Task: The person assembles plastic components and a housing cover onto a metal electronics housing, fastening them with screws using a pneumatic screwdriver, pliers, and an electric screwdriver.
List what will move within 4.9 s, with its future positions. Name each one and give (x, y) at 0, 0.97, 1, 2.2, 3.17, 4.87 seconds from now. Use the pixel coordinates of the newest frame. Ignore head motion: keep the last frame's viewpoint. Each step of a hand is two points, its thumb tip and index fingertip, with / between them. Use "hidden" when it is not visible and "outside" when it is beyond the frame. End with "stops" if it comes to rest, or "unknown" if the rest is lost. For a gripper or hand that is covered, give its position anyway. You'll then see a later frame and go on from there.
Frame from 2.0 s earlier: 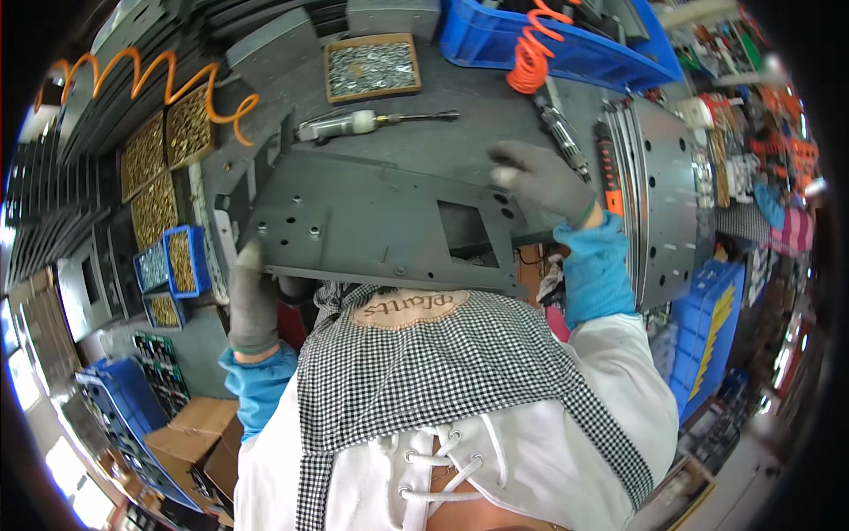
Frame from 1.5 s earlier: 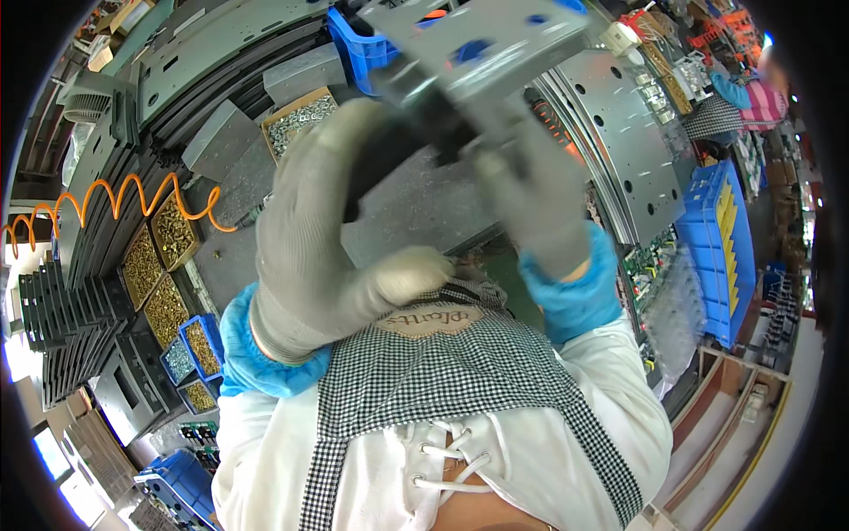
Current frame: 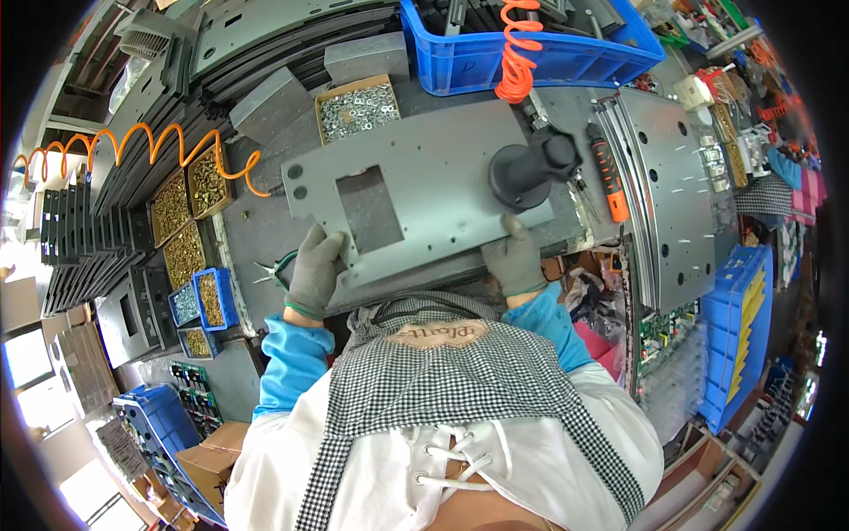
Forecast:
gray bar bracket with post: hidden hidden hidden outside (644, 47) (446, 194)
left hand: (339, 238)/(346, 229) (341, 233)/(334, 229) (343, 236)/(338, 234) (339, 253)/(332, 254) (298, 263)/(297, 257) (199, 199)/(198, 194)
right hand: (492, 235)/(486, 223) (490, 258)/(483, 234) (504, 248)/(495, 229) (526, 29)/(530, 24) (666, 39)/(697, 20) (469, 270)/(462, 248)

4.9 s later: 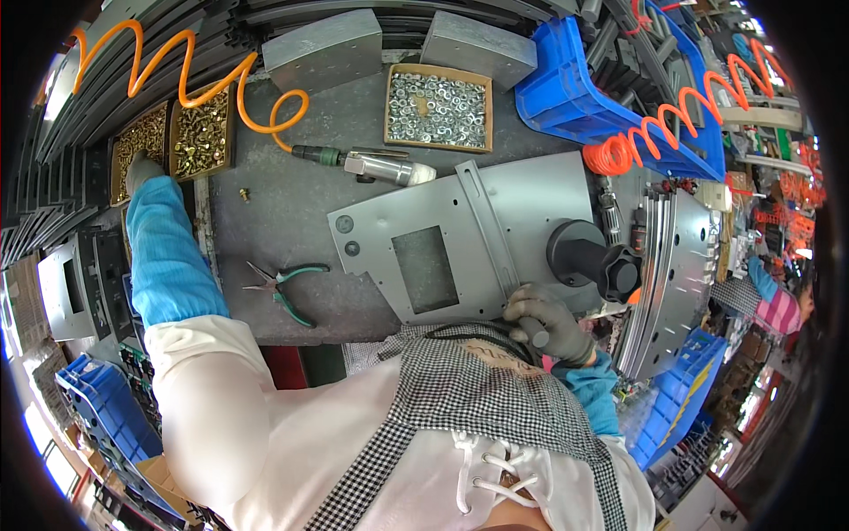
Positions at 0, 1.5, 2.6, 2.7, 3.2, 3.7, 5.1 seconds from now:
gray bar bracket with post: (499, 250) (472, 244) (465, 250) (469, 251) (464, 261) (464, 266) (465, 254)
orange and black electric screwdriver: (637, 252) (637, 252) (637, 252) (637, 252) (632, 228) (612, 252) (689, 301)
brass screw: hidden hidden (383, 219) (441, 235) (463, 239) (472, 237) (465, 223)
left hand: (145, 162)/(143, 154) (187, 150)/(187, 133) (382, 226)/(390, 192) (443, 242)/(445, 215) (477, 241)/(472, 232) (483, 243)/(479, 230) (474, 233)/(470, 209)
right hand: (513, 341)/(510, 318) (500, 341)/(495, 314) (485, 341)/(484, 322) (487, 342)/(485, 322) (623, 221)/(629, 206) (622, 231)/(607, 211) (631, 262)/(657, 230)

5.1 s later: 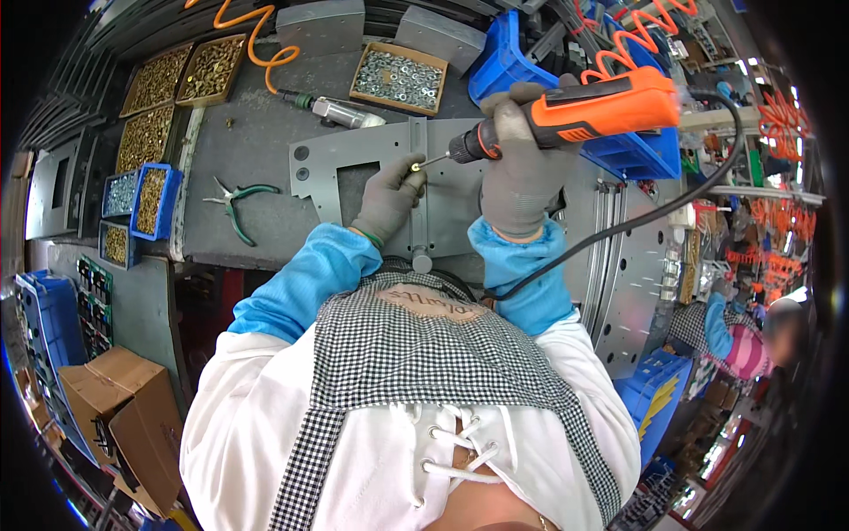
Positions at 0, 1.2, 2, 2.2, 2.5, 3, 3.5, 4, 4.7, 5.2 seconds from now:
orange and black electric screwdriver: (564, 117) (506, 131) (525, 153) (519, 140) (530, 134) (499, 98) (480, 81) (443, 59) (474, 75) (463, 56)
brass screw: (417, 167) (398, 166) (391, 174) (393, 178) (410, 154) (405, 137) (415, 152) stops
left hand: (422, 176)/(423, 158) (410, 169)/(405, 158) (406, 185)/(389, 177) (412, 186)/(387, 179) (424, 173)/(404, 155) (402, 203)/(402, 178) (429, 278)/(445, 258) (440, 277)/(450, 255) stops
right hand: (506, 105)/(533, 89) (467, 155)/(474, 131) (466, 152)/(521, 96) (458, 138)/(509, 90) (473, 120)/(524, 87) (441, 96)/(458, 86) (425, 101)/(442, 92) (395, 90)/(428, 67) (416, 94)/(446, 71) (413, 80)/(434, 69)

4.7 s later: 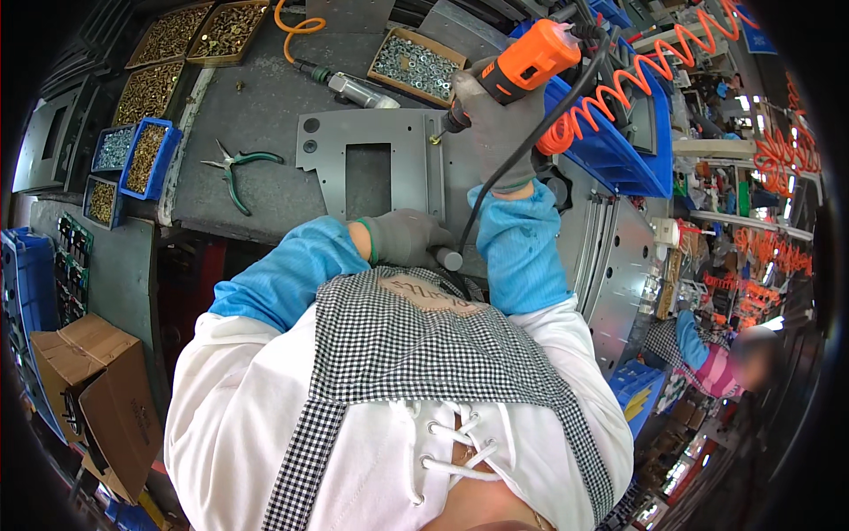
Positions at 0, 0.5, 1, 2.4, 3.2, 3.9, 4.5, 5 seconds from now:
orange and black electric screwdriver: (513, 73) (506, 54) (497, 54) (582, 162) (561, 204) (525, 234) (527, 227) (566, 221)
brass screw: hidden hidden hidden (412, 188) (431, 229) stops
left hand: (432, 267)/(449, 252) (435, 269)/(448, 250) (433, 268)/(450, 252) (414, 191)/(421, 181) (420, 241)/(447, 205) (433, 241)/(447, 217) (433, 243)/(447, 220) (433, 243)/(446, 207)
right hand: (453, 80)/(484, 65) (451, 67)/(472, 61) (443, 71)/(470, 59) (530, 157)/(580, 107) (515, 200)/(550, 163) (452, 242)/(488, 187) (457, 238)/(505, 176) (504, 215)/(564, 160)

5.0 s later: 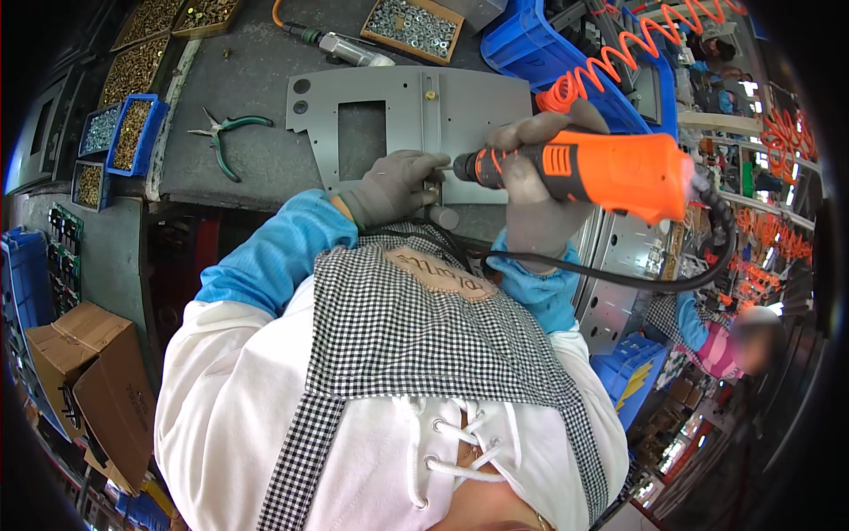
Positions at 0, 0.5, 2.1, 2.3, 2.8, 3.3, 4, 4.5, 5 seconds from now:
gray metal housing plate with black knob: (411, 129) (411, 129) (450, 168) (494, 209) (462, 129) (454, 106) stops
gray bar bracket with post: (432, 141) (433, 142) (437, 164) (454, 186) (430, 44) (432, 35) stops
orange and black electric screwdriver: (577, 170) (531, 53) (643, 305) (627, 335) (546, 262) (584, 240) (636, 195) (572, 118) (458, 88)
brass screw: (431, 94) (427, 93) (413, 107) hidden hidden hidden hidden hidden hidden
left hand: (431, 203)/(444, 164) (426, 193)/(427, 135) (380, 242)/(398, 169) (405, 259)/(401, 190) (390, 95)/(375, 110) (243, 32)/(238, 37) (175, 34)/(166, 21) (152, 38)/(150, 42) outside
right hand: (509, 163)/(573, 106) (473, 42)/(494, 38) (632, 344)/(657, 286) (611, 360)/(632, 319) (556, 280)/(574, 248) (608, 248)/(606, 194) (660, 208)/(656, 189) (590, 151)/(550, 111) (465, 123)/(446, 72)

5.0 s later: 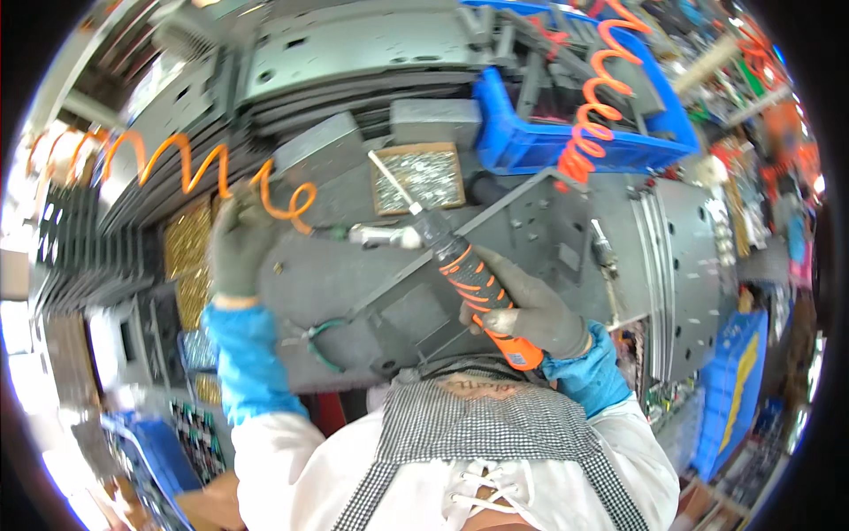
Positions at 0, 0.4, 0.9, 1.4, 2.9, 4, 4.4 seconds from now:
orange and black electric screwdriver: (478, 285) (483, 313) (501, 307) (568, 246) (520, 211) hidden hidden
small brass screw: hidden (347, 189) (358, 180) (532, 30) hidden hidden hidden
gray bar bracket with post: hidden hidden hidden hidden (673, 108) (608, 64) (634, 88)
left hand: (227, 203)/(237, 190) (328, 179)/(358, 176) (339, 177)/(364, 163) (422, 288)/(413, 282) (664, 109)/(667, 97) (611, 88)/(615, 87) (621, 71)/(625, 68)
right hand: (493, 331)/(464, 260) (503, 349)/(462, 275) (531, 323)/(470, 282) (581, 291)/(553, 204) (525, 227)/(517, 177) (401, 296)/(398, 295) (455, 285)/(438, 268)

